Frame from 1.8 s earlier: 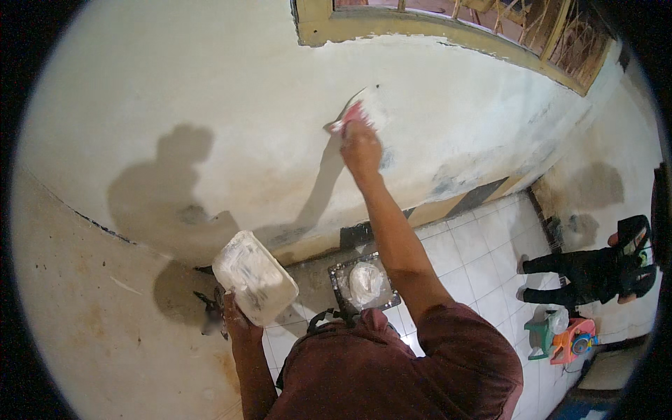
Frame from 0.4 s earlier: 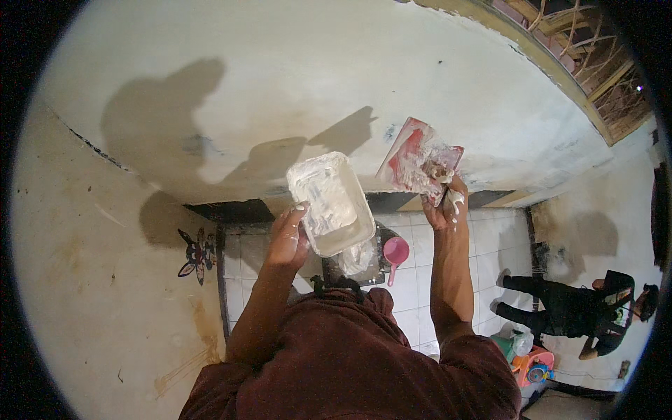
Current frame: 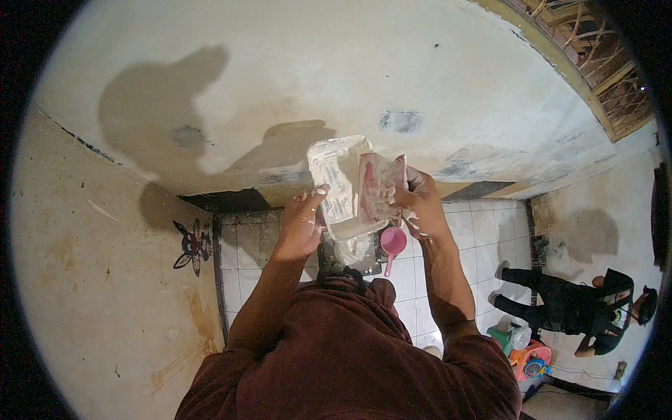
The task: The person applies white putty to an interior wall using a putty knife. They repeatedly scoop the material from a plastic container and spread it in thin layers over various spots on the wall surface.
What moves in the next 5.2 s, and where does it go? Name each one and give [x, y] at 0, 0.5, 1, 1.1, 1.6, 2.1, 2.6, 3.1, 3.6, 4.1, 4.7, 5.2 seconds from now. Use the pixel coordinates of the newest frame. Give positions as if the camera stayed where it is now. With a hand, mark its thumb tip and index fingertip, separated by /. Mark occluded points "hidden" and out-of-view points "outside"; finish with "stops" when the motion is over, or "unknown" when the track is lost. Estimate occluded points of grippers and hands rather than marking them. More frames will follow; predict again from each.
red putty knife: [382, 187] [377, 178] [400, 173] [403, 175] [411, 157] [428, 102] [446, 118] [464, 110] [469, 60] [434, 112] [459, 119] [455, 106]
rectangular plastic putty container: [344, 187] [353, 183] [354, 174] [354, 174] [351, 180] [339, 183] [326, 193] stops
left hand: [321, 190]/[327, 185] [342, 185]/[342, 179] [336, 178]/[336, 172] [335, 177]/[335, 171] [326, 180]/[330, 174] [315, 185]/[322, 177] [301, 199]/[308, 189] [297, 199]/[303, 189] [295, 198]/[300, 188] [297, 196]/[301, 186] [294, 198]/[299, 187] [292, 199]/[299, 188]
right hand: [392, 190]/[386, 183] [388, 181]/[382, 172] [416, 191]/[413, 177] [419, 194]/[416, 179] [425, 185]/[426, 172] [450, 89]/[445, 92] [456, 112]/[451, 120] [479, 112]/[473, 118] [475, 57]/[473, 65] [450, 105]/[444, 111] [474, 119]/[467, 126] [538, 55]/[528, 51]

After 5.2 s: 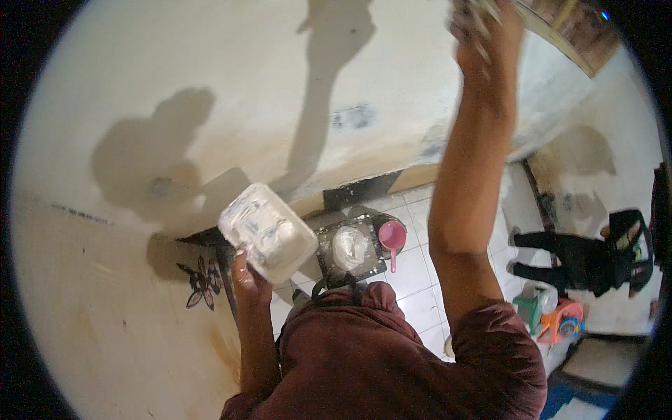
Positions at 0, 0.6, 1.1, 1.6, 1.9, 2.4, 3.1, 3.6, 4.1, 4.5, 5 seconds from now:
red putty knife: [386, 94] [369, 77] [377, 101] [386, 105] [467, 31] [363, 92] [369, 104] [283, 129] [352, 67] [388, 129] [266, 158]
rectangular plastic putty container: [268, 233] [272, 233] [264, 242] [265, 236] [265, 240] [264, 239] [261, 246] [251, 251] stops
left hand: [239, 252]/[248, 235] [245, 246]/[258, 233] [240, 255]/[248, 241] [240, 254]/[247, 236] [241, 257]/[249, 239] [241, 257]/[249, 239] [238, 261]/[245, 247] [228, 267]/[233, 251] stops
right hand: outside [357, 103]/[359, 105] [370, 120]/[368, 114] [386, 121]/[377, 111] [446, 37]/[453, 47] [351, 107]/[354, 96] [363, 115]/[371, 113] [284, 153]/[281, 127] [332, 95]/[340, 74] [378, 125]/[382, 126] [272, 177]/[264, 154]

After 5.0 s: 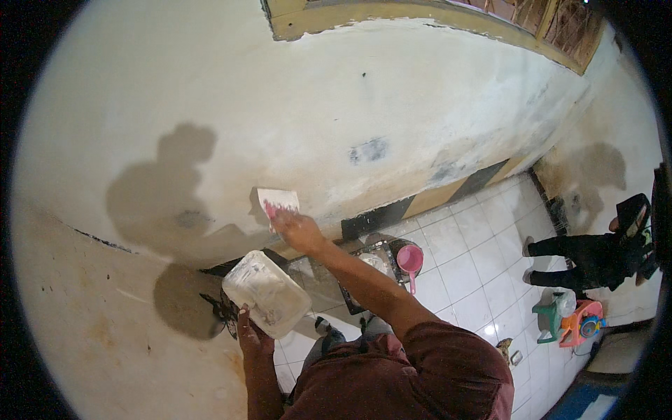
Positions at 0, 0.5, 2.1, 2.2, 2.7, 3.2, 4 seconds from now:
red putty knife: [278, 204] [361, 102] [277, 180] [325, 191] [413, 36] [374, 170] [369, 146]
right hand: [285, 221]/[276, 201] [344, 129]/[348, 112] [280, 201]/[275, 190] [314, 195]/[316, 188] [408, 23]/[414, 29] [371, 188]/[368, 179] [362, 182]/[356, 170]

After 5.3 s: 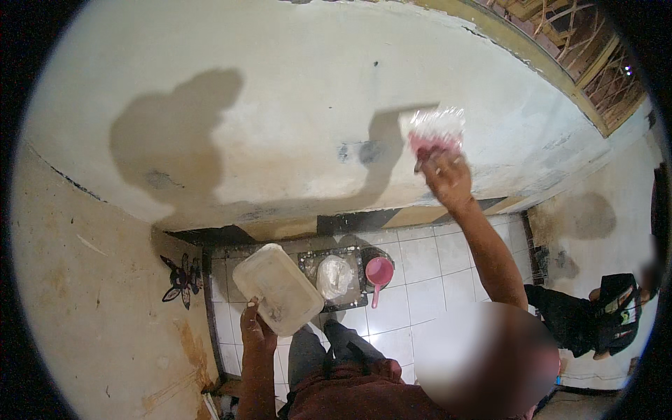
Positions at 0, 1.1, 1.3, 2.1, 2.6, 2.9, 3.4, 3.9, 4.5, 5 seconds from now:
red putty knife: [436, 131] [376, 130] [359, 62] [331, 181] [322, 255] [322, 253] [318, 254] [334, 245] [353, 244] [356, 238]
rectangular plastic putty container: [278, 290] [275, 291] [275, 291] [270, 285] [298, 265] [298, 261] [303, 263] [300, 254] [314, 240] [303, 229]
left hand: [253, 301]/[261, 287] [255, 298]/[261, 288] [255, 299]/[260, 289] [249, 293]/[256, 284] [276, 268]/[280, 257] [278, 263]/[280, 253] [290, 268]/[287, 253] [284, 262]/[283, 253] [298, 248]/[298, 242] [286, 238]/[287, 224]
right hand: [427, 161]/[424, 156] [354, 157]/[355, 149] [352, 95]/[344, 81] [320, 207]/[318, 199] [342, 247]/[342, 241] [334, 251]/[337, 237] [327, 252]/[334, 252] [359, 250]/[351, 243] [372, 254]/[368, 250] [377, 251]/[372, 247]

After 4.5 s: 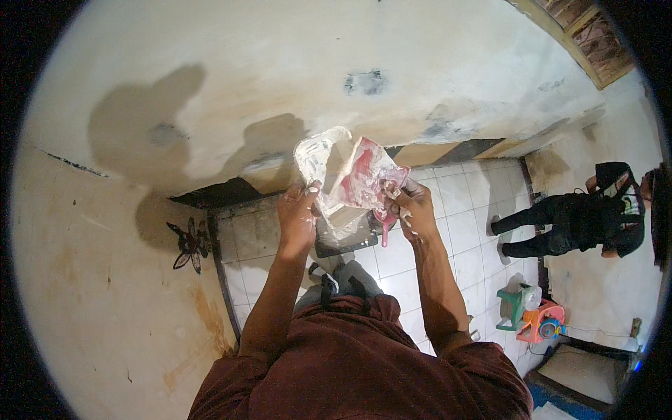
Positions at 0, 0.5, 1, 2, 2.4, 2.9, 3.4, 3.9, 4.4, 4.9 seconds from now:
red putty knife: [371, 176] [371, 173] [370, 166] [354, 122] [405, 114] [372, 117] [377, 155] [345, 142] [325, 117] [371, 105]
rectangular plastic putty container: [331, 176] [318, 167] [316, 179] [254, 274] [253, 281] [255, 287] [258, 293] [260, 293] [264, 293] [269, 292]
left hand: [316, 185]/[315, 181] [301, 178]/[300, 165] [295, 194]/[293, 176] [239, 287]/[243, 263] [233, 301]/[240, 279] [236, 298]/[245, 289] [241, 302]/[250, 290] [239, 301]/[255, 283] [251, 294]/[257, 290] [251, 287]/[260, 285]
right hand: [391, 185]/[386, 182] [392, 185]/[387, 181] [390, 179]/[384, 171] [379, 114]/[377, 114] [423, 120]/[416, 120] [352, 116]/[359, 120] [380, 159]/[381, 160] [329, 157]/[338, 160] [307, 139]/[318, 135] [357, 128]/[360, 126]

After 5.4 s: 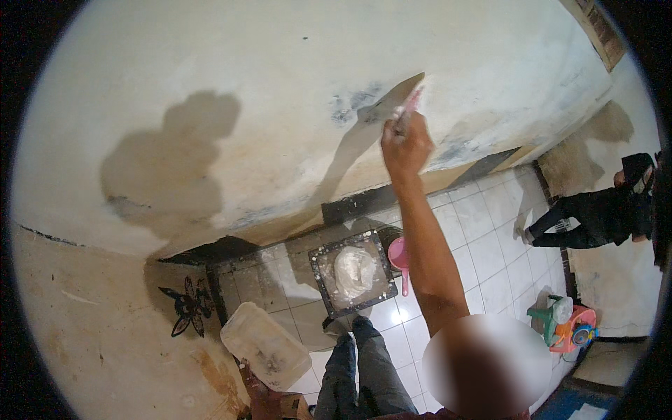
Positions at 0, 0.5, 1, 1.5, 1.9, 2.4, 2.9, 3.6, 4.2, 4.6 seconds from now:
red putty knife: [412, 103] [298, 115] [405, 132] [391, 139] [438, 93] [394, 151] [397, 114] [399, 112] [373, 93] [363, 110]
left hand: [243, 354]/[261, 349] [242, 361]/[255, 346] [245, 353]/[256, 340] [245, 349]/[258, 337] [242, 349]/[257, 338] [238, 357]/[252, 342] [232, 356]/[244, 339] [232, 356]/[247, 348] [247, 344]/[251, 341] [245, 351]/[248, 346]
right hand: [385, 124]/[389, 126] [308, 162]/[305, 158] [404, 164]/[401, 157] [395, 166]/[393, 158] [412, 109]/[417, 105] [391, 157]/[395, 155] [379, 126]/[381, 125] [381, 126]/[387, 124] [353, 125]/[357, 123] [344, 145]/[343, 140]

